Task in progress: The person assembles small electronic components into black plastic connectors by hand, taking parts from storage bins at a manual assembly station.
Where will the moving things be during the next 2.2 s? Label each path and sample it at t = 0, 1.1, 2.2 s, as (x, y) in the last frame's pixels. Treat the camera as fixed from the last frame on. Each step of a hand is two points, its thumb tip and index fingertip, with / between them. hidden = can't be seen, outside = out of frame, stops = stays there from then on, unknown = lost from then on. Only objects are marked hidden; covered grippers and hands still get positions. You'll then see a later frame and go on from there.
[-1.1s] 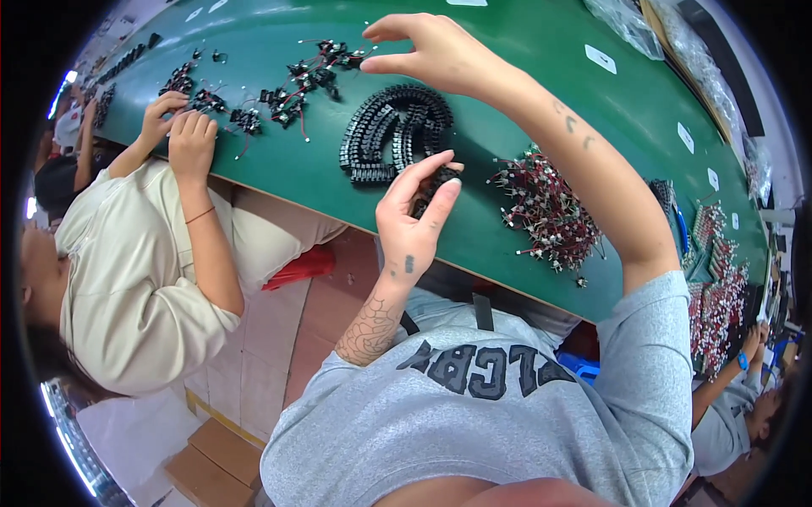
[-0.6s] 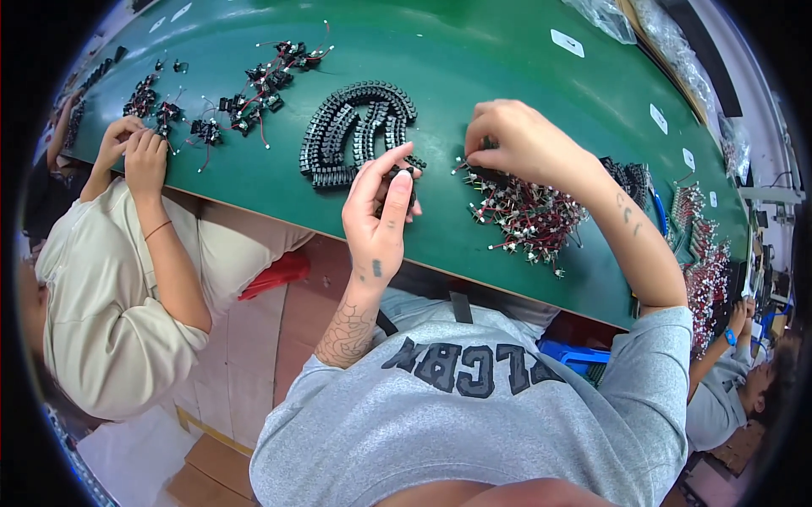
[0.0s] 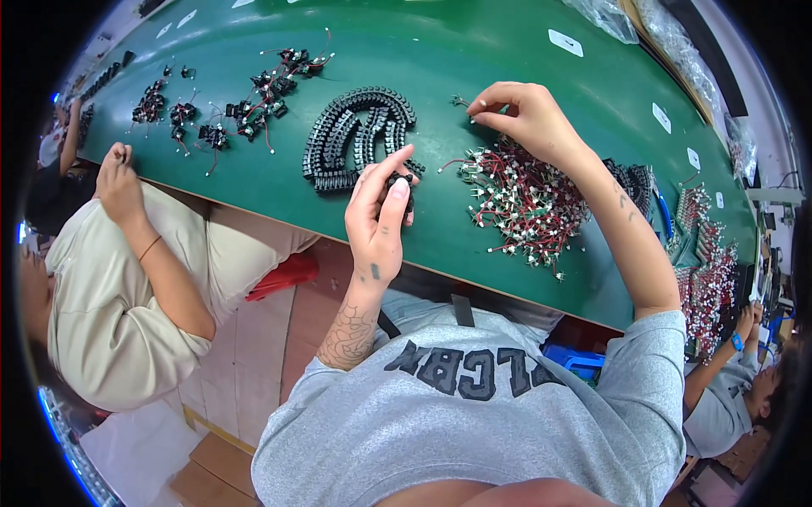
handful of black plastic connectors: (398, 189) hidden (464, 206)
small component with red and black wire: hidden (493, 109) (503, 168)
right hand: (481, 115)/(476, 112) (512, 102)/(505, 91) (490, 192)/(496, 194)

